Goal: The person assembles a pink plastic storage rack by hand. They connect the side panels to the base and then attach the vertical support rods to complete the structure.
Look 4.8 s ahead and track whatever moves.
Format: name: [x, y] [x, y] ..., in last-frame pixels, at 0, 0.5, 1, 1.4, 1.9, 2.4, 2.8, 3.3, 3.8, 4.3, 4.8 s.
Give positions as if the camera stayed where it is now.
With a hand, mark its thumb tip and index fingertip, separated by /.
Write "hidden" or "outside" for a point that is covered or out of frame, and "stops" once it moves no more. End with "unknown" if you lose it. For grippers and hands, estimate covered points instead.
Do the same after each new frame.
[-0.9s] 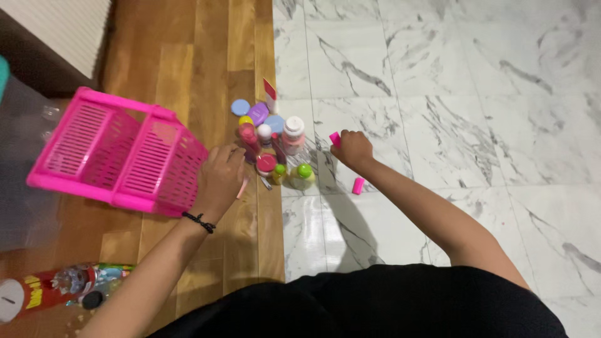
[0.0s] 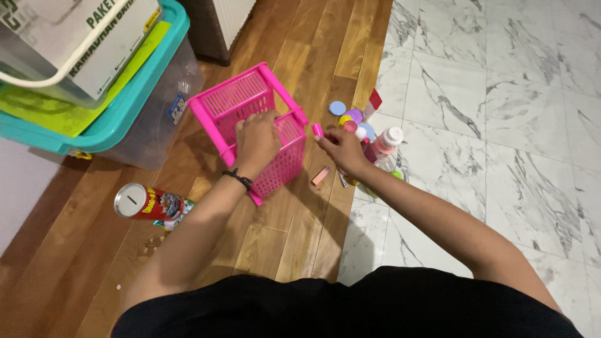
pink plastic storage rack: [250, 131] [242, 136] [244, 137] [243, 133] [246, 137] [266, 131] [273, 134] [264, 136] [268, 133] stops
small pink plastic rack foot: [317, 131] [302, 144] [300, 142] [301, 145] [302, 149] [262, 130] [249, 157] [232, 177] stops
left hand: [273, 127]/[278, 116] [286, 137]/[286, 120] [284, 137]/[286, 122] [307, 163]/[287, 123] [312, 162]/[290, 125] [277, 135]/[238, 109] [259, 165]/[231, 140] [239, 188]/[220, 164] [285, 163]/[263, 136] [340, 181]/[345, 160] [333, 178]/[337, 156]
right hand: [316, 138]/[320, 140] [301, 154]/[311, 147] [299, 147]/[303, 149] [314, 129]/[308, 141] [310, 126]/[300, 137] [324, 127]/[320, 137] [325, 144]/[325, 151] [326, 148]/[326, 154] [356, 147]/[354, 149] [426, 186]/[426, 183] [408, 217]/[424, 224]

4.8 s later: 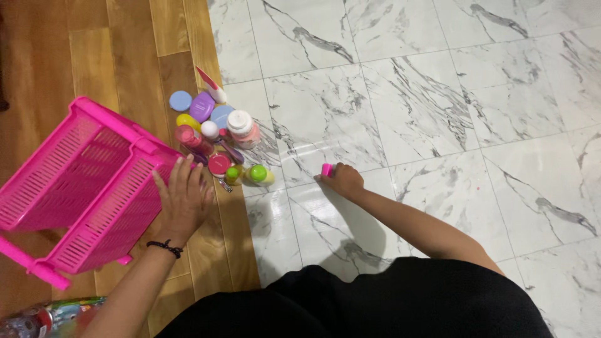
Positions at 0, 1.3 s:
pink plastic storage rack: [85, 192] [76, 204]
small pink plastic rack foot: [327, 171] [207, 174]
left hand: [210, 189]/[198, 166] [156, 194]/[131, 168]
right hand: [318, 179]/[337, 176] [212, 182]/[212, 168]

